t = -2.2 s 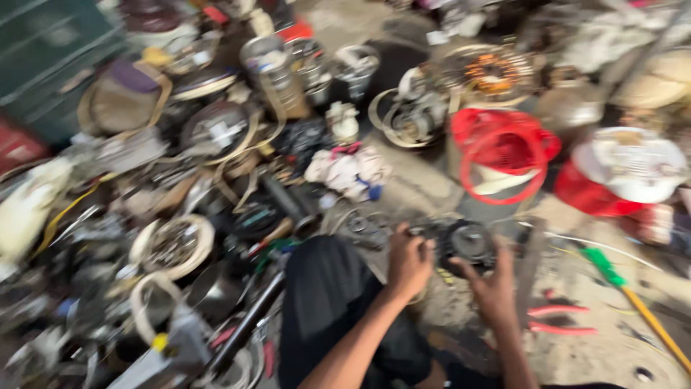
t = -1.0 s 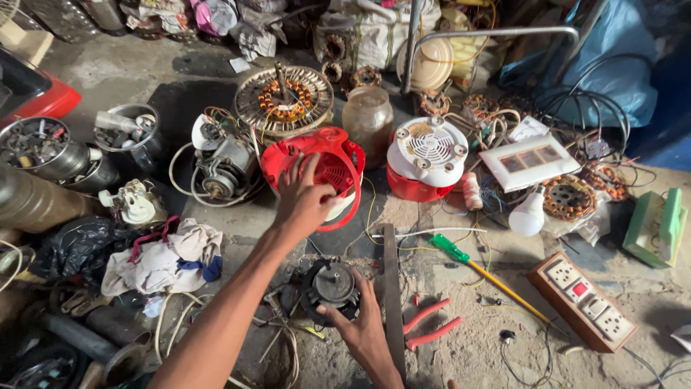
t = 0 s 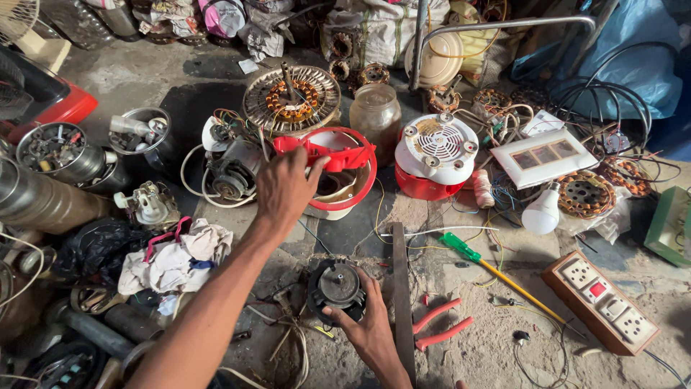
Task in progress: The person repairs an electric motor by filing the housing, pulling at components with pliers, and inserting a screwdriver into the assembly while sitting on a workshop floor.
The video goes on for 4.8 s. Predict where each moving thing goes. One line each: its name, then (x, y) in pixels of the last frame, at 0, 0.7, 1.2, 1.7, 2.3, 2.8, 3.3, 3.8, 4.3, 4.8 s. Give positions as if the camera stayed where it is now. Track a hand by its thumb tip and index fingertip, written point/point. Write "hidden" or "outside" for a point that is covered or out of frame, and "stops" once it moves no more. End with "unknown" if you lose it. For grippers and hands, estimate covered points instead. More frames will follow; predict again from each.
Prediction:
dark metal electric motor: (337, 291) (333, 293) (332, 290) (328, 294) (326, 294) (324, 300) (330, 301) (334, 302) (340, 298) (337, 294)
red plastic vented base cover: (327, 155) (330, 157) (326, 157) (334, 149) (323, 181) stops
small black motor coupler: hidden hidden hidden hidden (274, 224) (313, 282) (310, 295) (318, 294) (327, 288) (326, 284)
left hand: (325, 159)/(303, 161) (322, 181)/(321, 171) (328, 164)/(322, 147) (310, 177)/(313, 163) (285, 224)/(283, 203) (300, 283)/(315, 263) (312, 294)/(317, 268) (331, 303)/(324, 277) (336, 302)/(333, 274) (336, 297)/(334, 270)
right hand: (325, 311)/(356, 268) (322, 314)/(349, 269) (321, 313)/(348, 267) (315, 318)/(345, 269) (317, 320)/(345, 270) (313, 329)/(343, 275) (313, 329)/(342, 274) (316, 326)/(344, 274) (324, 323)/(349, 271) (327, 317)/(351, 268)

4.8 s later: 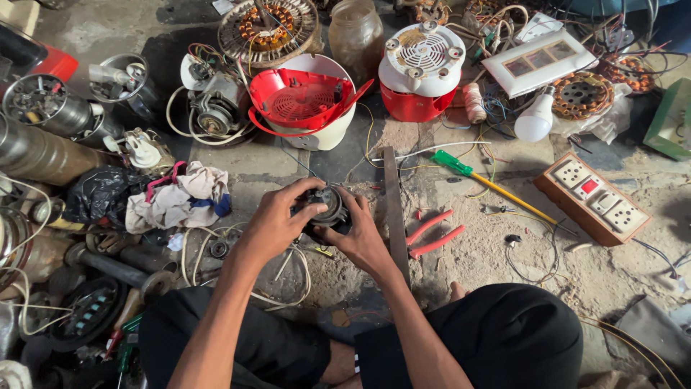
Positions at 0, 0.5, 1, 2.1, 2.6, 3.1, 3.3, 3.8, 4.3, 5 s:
dark metal electric motor: (326, 210) (329, 213) (335, 214) (328, 218) (326, 218) (327, 214) (326, 215) (335, 218) (343, 221) (332, 222)
small black motor coupler: (313, 199) (315, 201) (326, 201) (316, 208) (316, 207) (320, 206) (318, 206) (333, 206) (343, 212) (334, 214)
red-handled pliers: (426, 237) (426, 237) (426, 237) (426, 237) (426, 237) (426, 237) (440, 234) (448, 233) (410, 238) (190, 179)
left hand: (324, 209)/(320, 186) (325, 212)/(322, 189) (337, 209)/(333, 186) (328, 213)/(320, 193) (325, 215)/(314, 199) (348, 236)/(316, 188) (354, 236)/(304, 183) (358, 229)/(331, 189) (365, 238)/(345, 192) (355, 231)/(330, 195)
right hand: (319, 232)/(339, 188) (319, 234)/(342, 190) (332, 230)/(352, 189) (321, 235)/(342, 193) (322, 237)/(338, 191) (447, 222)/(482, 230) (432, 229)/(490, 233) (475, 212)/(531, 199) (466, 206)/(491, 178) (329, 149)/(389, 78)

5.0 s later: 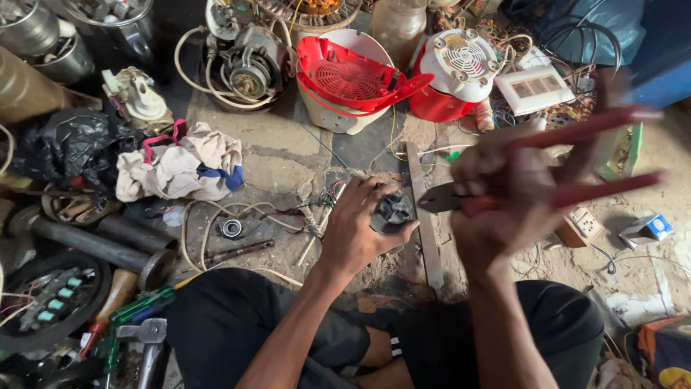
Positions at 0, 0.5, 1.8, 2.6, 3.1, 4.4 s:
dark metal electric motor: (391, 214) (394, 217) (394, 225) (394, 221) (393, 221) (367, 221)
small black motor coupler: (394, 206) (398, 210) (395, 214) (396, 213) (398, 212) (332, 175)
red-handled pliers: (524, 173) (539, 190) (453, 202) (452, 182) (546, 194) hidden
left hand: (414, 224)/(394, 187) (419, 229)/(394, 190) (416, 238)/(395, 195) (413, 241)/(394, 191) (417, 235)/(396, 189) (344, 182)/(355, 175)
right hand: (529, 152)/(594, 98) (534, 153)/(612, 94) (451, 171)/(505, 108) (443, 154)/(484, 120) (584, 168)/(547, 181) (419, 225)/(417, 182)

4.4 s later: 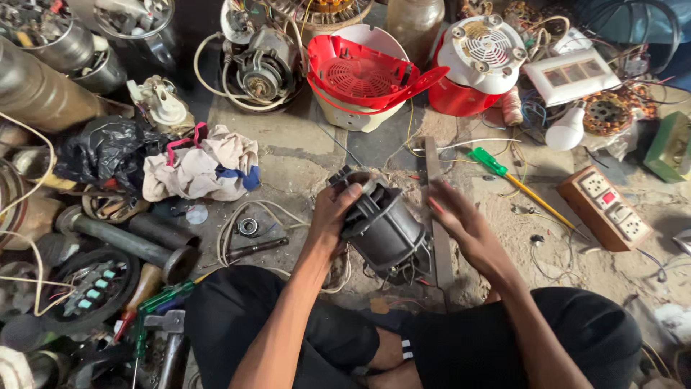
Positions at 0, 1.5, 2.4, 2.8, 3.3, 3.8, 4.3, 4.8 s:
dark metal electric motor: (381, 227) (382, 227) (382, 230) (382, 234) (372, 243) (373, 246) (368, 252) (366, 270)
small black motor coupler: (345, 180) (370, 177) (372, 176) (365, 182) (359, 185) (353, 193) (352, 199) (340, 212)
left hand: (356, 188)/(370, 179) (354, 174)/(359, 166) (364, 174)/(374, 166) (374, 181)/(378, 175) (377, 177)/(356, 187) (361, 201)/(355, 183) (357, 214)/(370, 183) (336, 242)/(357, 223)
right hand: (437, 232)/(438, 186) (406, 231)/(388, 224) (408, 231)/(387, 230) (406, 240)/(387, 229) (392, 252)/(392, 233) (397, 252)/(396, 235) (402, 254)/(393, 239) (398, 267)/(388, 246)

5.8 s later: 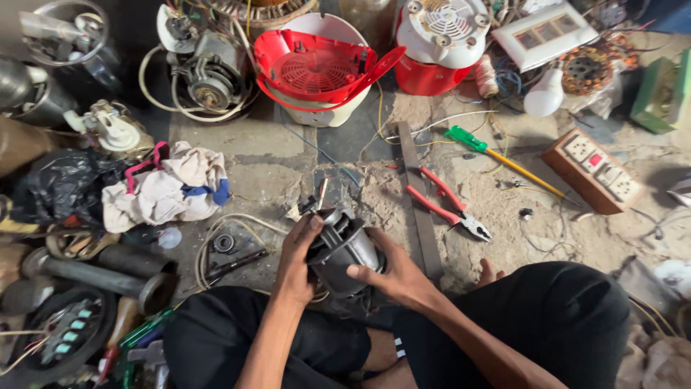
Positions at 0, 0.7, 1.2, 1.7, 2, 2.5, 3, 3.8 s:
dark metal electric motor: (343, 254) (340, 260) (340, 269) (334, 243) (325, 214) (330, 196) (330, 199) (335, 203)
small black motor coupler: (312, 207) (308, 213) (313, 221) (312, 198) (313, 178) (326, 174) (325, 180) (327, 186)
green-handled screwdriver with yellow shaft: (501, 159) (501, 159) (501, 159) (501, 159) (501, 159) (502, 155) (507, 163) (360, 288)
left hand: (315, 221)/(328, 216) (312, 225)/(326, 218) (318, 238)/(330, 225) (328, 215)/(324, 201) (342, 196)/(314, 177) (351, 193)/(318, 166) (351, 197)/(315, 170) (364, 218)/(329, 183)
right hand: (353, 271)/(368, 231) (437, 185)/(445, 195) (444, 202)/(468, 193) (457, 204)/(460, 193) (496, 157)/(484, 165) (507, 151)/(500, 152) (513, 149)/(507, 156) (368, 276)/(363, 242)

